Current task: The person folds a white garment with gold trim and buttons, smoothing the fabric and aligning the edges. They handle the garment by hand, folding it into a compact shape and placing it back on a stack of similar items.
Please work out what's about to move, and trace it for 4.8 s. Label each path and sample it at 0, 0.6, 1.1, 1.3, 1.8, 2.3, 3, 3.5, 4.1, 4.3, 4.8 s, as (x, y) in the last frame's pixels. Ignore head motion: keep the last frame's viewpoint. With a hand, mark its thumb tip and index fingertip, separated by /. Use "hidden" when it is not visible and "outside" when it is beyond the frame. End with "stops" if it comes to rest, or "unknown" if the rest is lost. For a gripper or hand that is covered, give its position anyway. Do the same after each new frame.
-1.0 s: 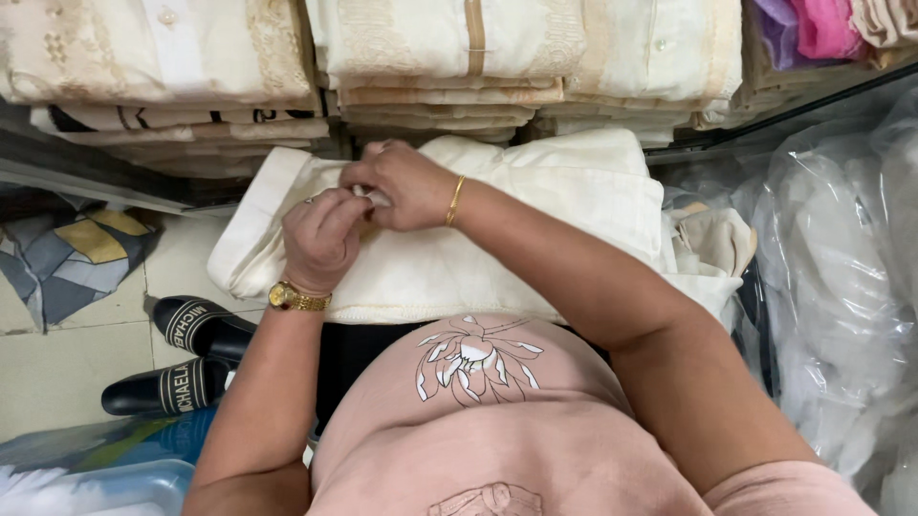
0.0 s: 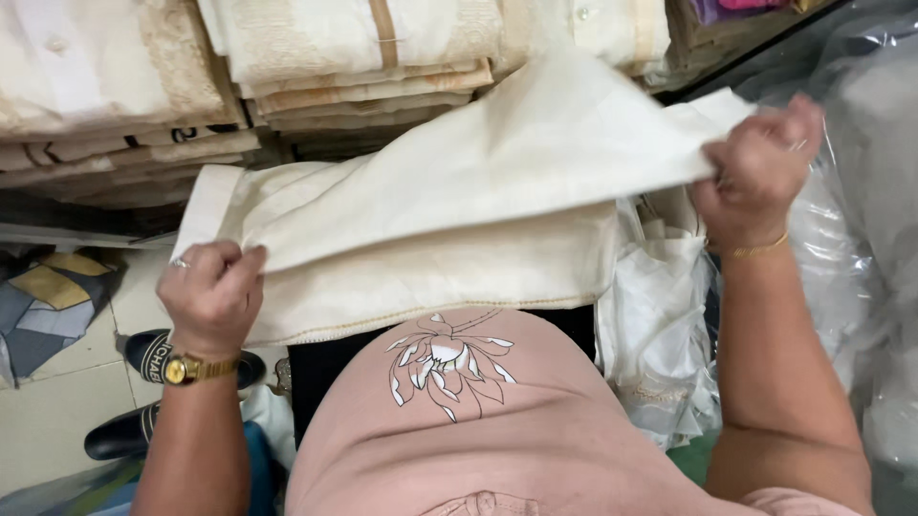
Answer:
white garment with gold trim: (445, 201) (429, 234) (422, 242) (431, 240) (443, 229) (443, 240) (461, 243) (446, 236) (436, 205) (436, 230) (432, 249)
left hand: (235, 248)/(263, 262) (332, 348)/(317, 311) (291, 386)/(299, 373) (382, 290)/(393, 246) (448, 308)/(461, 267) (447, 240)/(459, 214) (522, 138)/(530, 144) (409, 198)/(370, 195) (132, 111)/(146, 78) (239, 172)/(256, 167) (355, 397)/(368, 337)
right hand: (719, 174)/(716, 168) (588, 317)/(590, 284) (597, 339)/(567, 331) (594, 333)/(568, 330) (590, 176)/(582, 153) (551, 132)/(555, 135) (568, 139)/(555, 100) (588, 115)/(611, 112) (694, 100)/(704, 82) (662, 198)/(672, 186) (623, 306)/(622, 279)

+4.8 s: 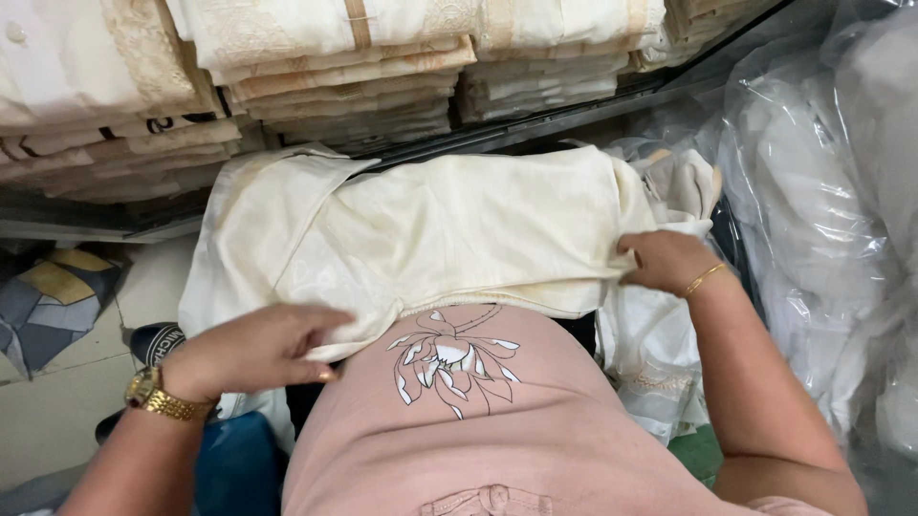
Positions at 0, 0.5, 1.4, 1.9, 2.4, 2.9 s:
white garment with gold trim: (423, 236) (425, 239) (430, 229) (410, 215) (407, 221) (399, 218)
left hand: (341, 387)/(357, 327) (224, 246)/(211, 191) (265, 194)/(255, 185) (308, 249)/(286, 216) (303, 332)/(307, 308) (148, 307)/(169, 288)
right hand: (623, 292)/(622, 264) (582, 152)/(586, 153) (629, 115)/(628, 129) (582, 171)/(595, 162) (616, 245)/(610, 240) (597, 247)/(590, 229)

